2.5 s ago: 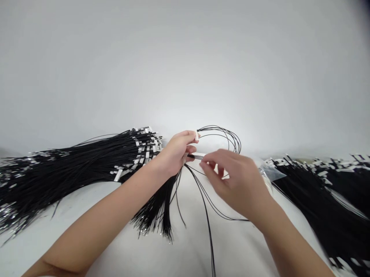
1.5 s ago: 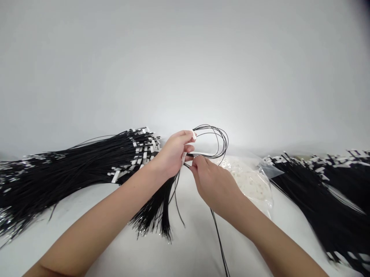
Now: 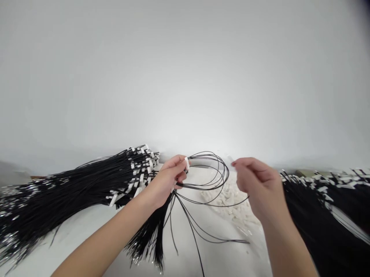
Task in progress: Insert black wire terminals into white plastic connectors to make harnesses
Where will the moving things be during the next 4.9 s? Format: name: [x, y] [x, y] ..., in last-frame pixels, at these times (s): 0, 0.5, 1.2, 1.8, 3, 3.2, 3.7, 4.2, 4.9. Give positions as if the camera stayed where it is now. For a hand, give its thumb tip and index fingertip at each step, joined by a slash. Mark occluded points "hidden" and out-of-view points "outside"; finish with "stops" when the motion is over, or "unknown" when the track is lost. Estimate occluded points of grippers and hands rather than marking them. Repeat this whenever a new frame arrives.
black wire harness with white connectors: [199, 187] [197, 190] [198, 192] [197, 192] [197, 185] [198, 175] [198, 173] [199, 181] [199, 176]
left hand: [188, 162]/[189, 167] [190, 166]/[194, 170] [192, 167]/[195, 171] [192, 168]/[195, 171] [185, 159]/[187, 164] [178, 154]/[177, 158] [177, 156]/[176, 160] [182, 158]/[182, 165] [181, 157]/[181, 161]
right hand: [239, 166]/[237, 167] [212, 179]/[207, 182] [210, 180]/[207, 183] [209, 181]/[208, 184] [216, 176]/[215, 172] [219, 177]/[226, 177] [193, 195]/[190, 198] [190, 199]/[187, 204] [194, 197]/[195, 201]

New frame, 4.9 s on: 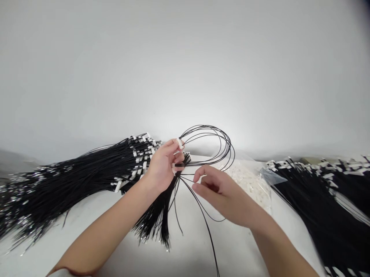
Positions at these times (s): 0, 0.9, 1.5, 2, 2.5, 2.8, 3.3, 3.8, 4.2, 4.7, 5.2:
black wire harness with white connectors: [202, 162] [203, 165] [203, 173] [203, 175] [203, 180] [203, 180] [201, 168] stops
left hand: [183, 144]/[183, 148] [187, 145]/[187, 150] [192, 149]/[194, 152] [194, 149]/[196, 154] [198, 154]/[202, 159] [199, 155]/[202, 161] [189, 146]/[189, 151] [189, 148]/[189, 153] [189, 149]/[189, 154] [189, 149]/[190, 153] [188, 147]/[189, 150]
right hand: [198, 184]/[199, 187] [298, 134]/[282, 136] [222, 164]/[217, 163] [222, 165]/[214, 162] [213, 168]/[207, 168] [213, 169]/[206, 169] [208, 179]/[204, 179] [196, 184]/[196, 189] [195, 184]/[194, 188] [197, 179]/[197, 184] [300, 146]/[290, 141]

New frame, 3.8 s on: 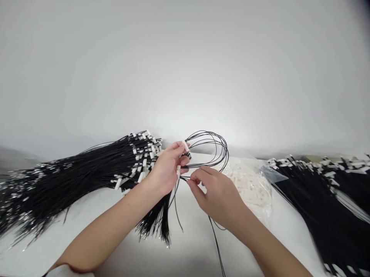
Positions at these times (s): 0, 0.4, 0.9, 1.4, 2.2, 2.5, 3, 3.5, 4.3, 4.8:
black wire harness with white connectors: [201, 165] [201, 165] [206, 165] [203, 164] [203, 166] [203, 167] [203, 168] [204, 173] [201, 150] [202, 152]
left hand: [189, 146]/[189, 150] [189, 146]/[189, 151] [189, 146]/[190, 150] [188, 144]/[189, 148] [192, 145]/[194, 148] [193, 147]/[196, 148] [195, 147]/[196, 147] [200, 152]/[201, 151] [173, 132]/[173, 135] [172, 133]/[174, 135]
right hand: [196, 181]/[196, 186] [194, 182]/[194, 186] [197, 177]/[197, 181] [303, 143]/[294, 137] [224, 159]/[223, 167] [222, 162]/[219, 171] [221, 163]/[218, 173] [217, 162]/[213, 167] [217, 167]/[219, 172] [196, 181]/[198, 193]

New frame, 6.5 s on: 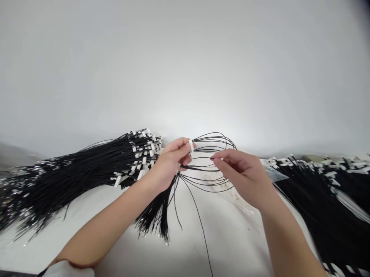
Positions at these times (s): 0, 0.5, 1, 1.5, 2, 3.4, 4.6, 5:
black wire harness with white connectors: [202, 168] [202, 170] [202, 171] [202, 174] [201, 155] [202, 159] [203, 169] [203, 170]
left hand: [193, 144]/[196, 149] [193, 146]/[197, 150] [194, 145]/[198, 149] [198, 150]/[201, 154] [181, 136]/[183, 139] [187, 140]/[188, 141] [196, 147]/[197, 148] [198, 148]/[200, 149]
right hand: [219, 162]/[214, 162] [219, 160]/[217, 161] [221, 162]/[215, 159] [214, 165]/[205, 164] [216, 164]/[210, 161] [233, 153]/[230, 149] [213, 164]/[208, 164] [215, 163]/[209, 164]

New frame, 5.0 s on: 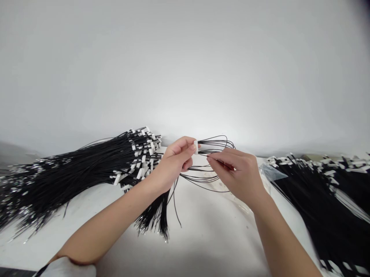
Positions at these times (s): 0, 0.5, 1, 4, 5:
left hand: [197, 146]/[199, 147] [199, 148]/[199, 150] [197, 148]/[198, 152] [197, 206]/[205, 190] [190, 149]/[184, 153]
right hand: [214, 161]/[208, 162] [211, 161]/[206, 164] [214, 158]/[216, 155] [223, 179]/[226, 175] [219, 175]/[221, 172]

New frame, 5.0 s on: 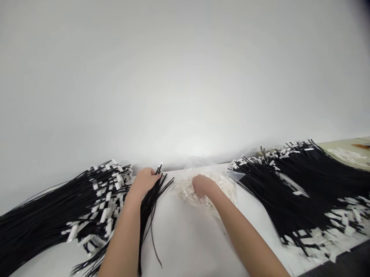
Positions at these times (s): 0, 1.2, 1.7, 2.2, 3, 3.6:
black wire harness with white connector: [155, 175] hidden [181, 206] [181, 210] [178, 211] [182, 218]
small white plastic connector: hidden [210, 157] [207, 158] [194, 164] [190, 166] [185, 169]
right hand: [194, 192]/[196, 188] [213, 161]/[209, 155] [211, 164]/[212, 154] [199, 172]/[203, 161] [194, 169]/[195, 163] [189, 174]/[189, 167]

